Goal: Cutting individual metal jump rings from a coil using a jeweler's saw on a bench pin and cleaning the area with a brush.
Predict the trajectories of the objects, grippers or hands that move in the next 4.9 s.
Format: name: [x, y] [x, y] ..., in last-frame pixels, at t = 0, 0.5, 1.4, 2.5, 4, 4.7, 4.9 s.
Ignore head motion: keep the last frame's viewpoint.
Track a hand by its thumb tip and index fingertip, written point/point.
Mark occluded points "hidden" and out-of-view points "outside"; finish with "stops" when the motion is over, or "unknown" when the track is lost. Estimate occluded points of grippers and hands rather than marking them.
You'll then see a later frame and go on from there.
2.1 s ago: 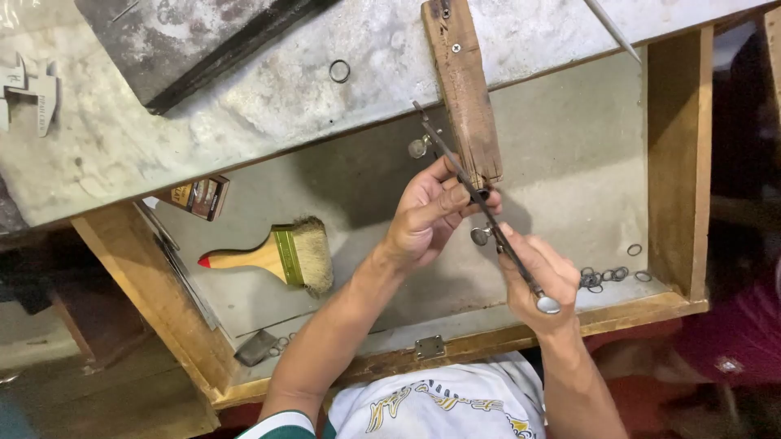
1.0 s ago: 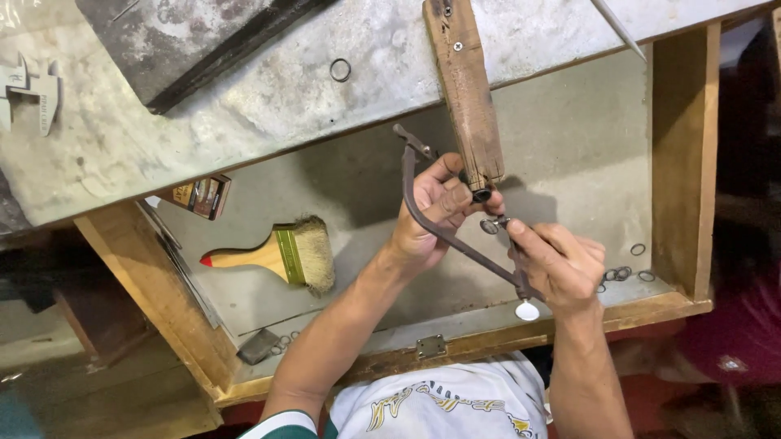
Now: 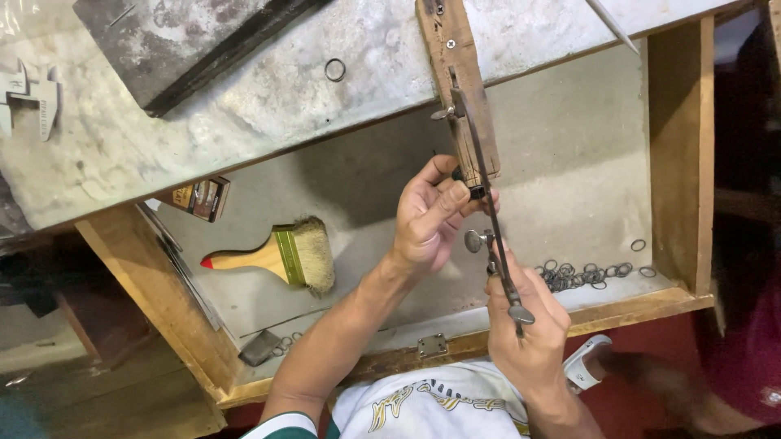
jeweler's saw with black handle: [488, 207] [489, 208] [491, 219] [491, 197] [468, 170] [504, 252] [513, 263]
left hand: [463, 191]/[458, 166] [465, 191]/[462, 166] [464, 193]/[466, 166] [458, 185]/[462, 164] [462, 185]/[463, 160] [433, 186]/[471, 181] [443, 224]/[457, 207]
right hand: [498, 281]/[503, 248] [494, 283]/[503, 248] [494, 289]/[500, 254] [491, 263]/[491, 232] [479, 240]/[482, 208] [499, 318]/[507, 281] [492, 329]/[517, 296]

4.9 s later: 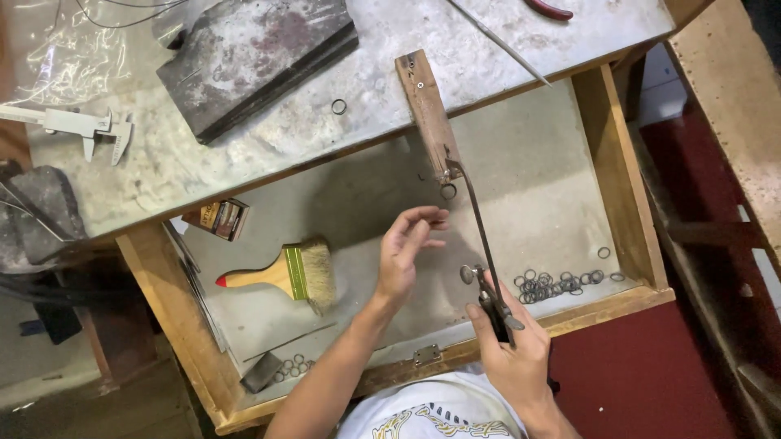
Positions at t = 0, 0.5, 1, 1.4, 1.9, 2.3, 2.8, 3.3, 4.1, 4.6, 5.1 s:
jeweler's saw with black handle: [481, 244] [575, 238] [558, 257] stops
wide brush with red-tipped wooden handle: [288, 273] [288, 273] [288, 273] [280, 278] [417, 280] [481, 268] [485, 240] [454, 259] [433, 274] [434, 299] [442, 276]
left hand: [425, 224]/[437, 212] [439, 269]/[435, 239] [435, 271]/[435, 253] [446, 279]/[443, 257] [330, 253]/[377, 225] [317, 255]/[367, 217] [385, 349]/[370, 247] [371, 285]/[381, 224] [355, 269]/[394, 240] [383, 290]/[385, 292] [359, 270]/[355, 226]
right hand: [472, 311]/[491, 280] [543, 316]/[565, 291] [562, 166]/[591, 173] [306, 289]/[282, 240] [375, 315]/[388, 294] [430, 272]/[448, 274] [433, 246]/[441, 255] [410, 267]/[430, 278] [413, 298]/[421, 276] [389, 314]/[406, 309] [409, 283]/[435, 292]

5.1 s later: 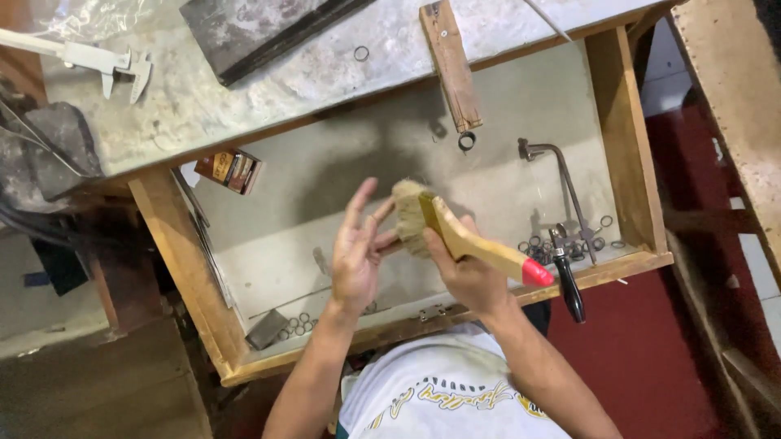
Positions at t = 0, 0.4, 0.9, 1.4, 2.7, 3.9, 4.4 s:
jeweler's saw with black handle: [569, 213] [569, 213] [569, 213] [569, 213] [564, 213] [398, 248] [389, 224]
wide brush with red-tipped wooden handle: [451, 232] [461, 237] [446, 228] [416, 268] [287, 225] [290, 238] [290, 238]
left hand: [373, 220]/[369, 182] [373, 224]/[380, 212] [396, 243]/[392, 198] [430, 273]/[418, 216] [291, 218]/[310, 212] [394, 219]/[409, 228] [390, 204]/[412, 208]
right hand: [420, 236]/[444, 247] [423, 246]/[435, 233] [421, 228]/[445, 239] [467, 204]/[445, 187] [537, 279]/[562, 256] unknown

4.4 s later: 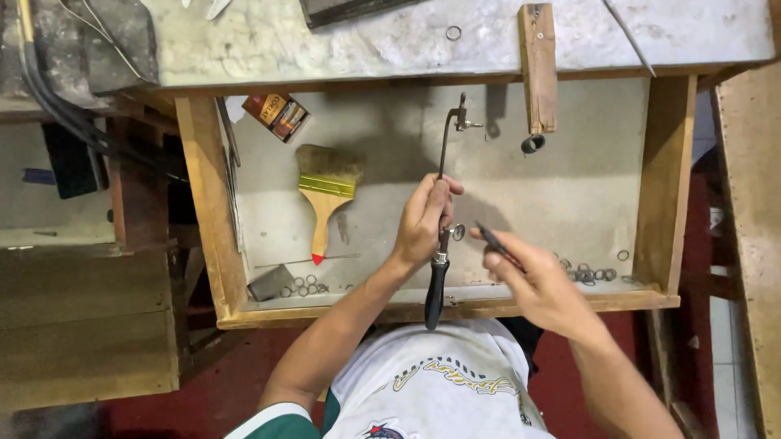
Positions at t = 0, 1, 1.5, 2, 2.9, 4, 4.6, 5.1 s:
jeweler's saw with black handle: [441, 201] [445, 244] [438, 230] [449, 235] [447, 217] [445, 241] [449, 225] [450, 219]
red-handled pliers: [500, 248] [504, 258] [542, 240] [525, 233] [540, 222] outside [491, 291] [492, 287]
left hand: [441, 184]/[460, 192] [446, 225]/[457, 243] [439, 230]/[440, 240] [447, 233]/[448, 251] [441, 206]/[451, 222] [440, 237]/[455, 249] [445, 240]/[451, 232] [330, 267]/[331, 272]
right hand: [492, 258]/[478, 236] [500, 268]/[474, 254] [532, 241]/[520, 260] [508, 236]/[505, 251] [498, 214]/[498, 215] outside [462, 304]/[459, 291] [463, 299]/[460, 283]

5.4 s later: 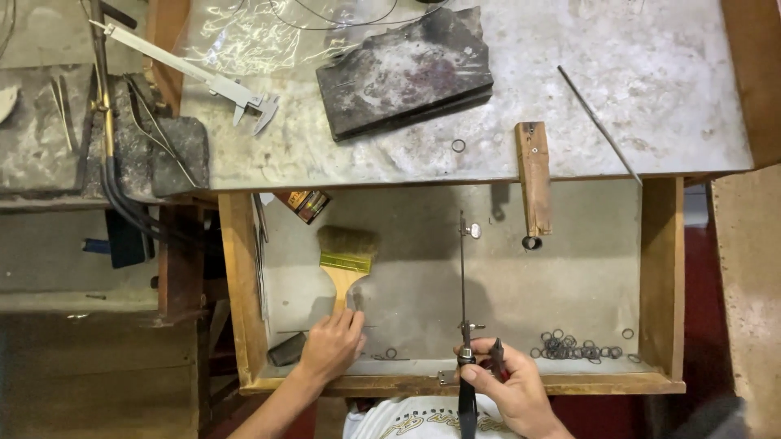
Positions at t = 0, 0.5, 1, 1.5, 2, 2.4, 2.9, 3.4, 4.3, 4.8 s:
jeweler's saw with black handle: [464, 302] [468, 264] [462, 248] [462, 246] [463, 245] [460, 247] [455, 255] stops
red-handled pliers: [498, 360] [496, 326] [491, 314] [488, 311] [491, 312] [489, 314] [529, 301] [549, 237] [579, 237] [566, 220]
thin saw blade: [299, 330] [313, 329] [313, 323] [312, 322] [309, 328] [337, 308] [393, 267] [511, 182] [546, 148] [531, 137]
left hand: [359, 328]/[358, 319] [350, 337]/[351, 344] [349, 345]/[350, 347] [354, 342]/[354, 347] [351, 339]/[352, 339] [376, 271]/[363, 255] [443, 205]/[428, 181] [506, 174]/[497, 137] [536, 168]/[551, 162] [521, 169]/[537, 176]
right hand: [465, 368]/[460, 350] [465, 332]/[461, 318] [461, 320]/[453, 311] [460, 319]/[452, 310] [463, 318]/[454, 310] [460, 319]/[451, 312] [506, 297]/[494, 294] [509, 240]/[509, 259] [533, 239]/[523, 255] [534, 223]/[531, 249]

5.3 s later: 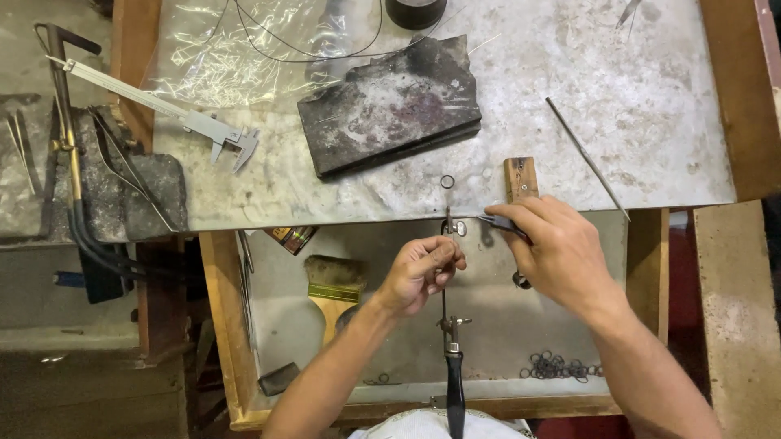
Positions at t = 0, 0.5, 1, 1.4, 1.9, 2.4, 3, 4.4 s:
jeweler's saw with black handle: [447, 311] [447, 311] [447, 311] [447, 311] [447, 311] [447, 327] [432, 344] [432, 394]
red-handled pliers: [503, 224] [474, 222] [470, 223] [467, 222] [459, 226] [486, 248] [517, 345] [523, 427]
thin saw blade: [453, 262] [451, 269] [451, 269] [451, 268] hidden hidden [450, 327] hidden
left hand: [451, 244]/[457, 255] [449, 248]/[455, 255] [446, 244]/[453, 252] [447, 244]/[453, 253] [444, 240]/[456, 248] [445, 282]/[462, 290] [426, 302]/[439, 287] [407, 359]/[435, 347]
right hand: [503, 226]/[492, 213] [475, 228]/[471, 221] [466, 239]/[469, 221] [467, 243]/[469, 219] [468, 235]/[472, 235] [464, 257]/[469, 240] [520, 363]/[485, 308] outside

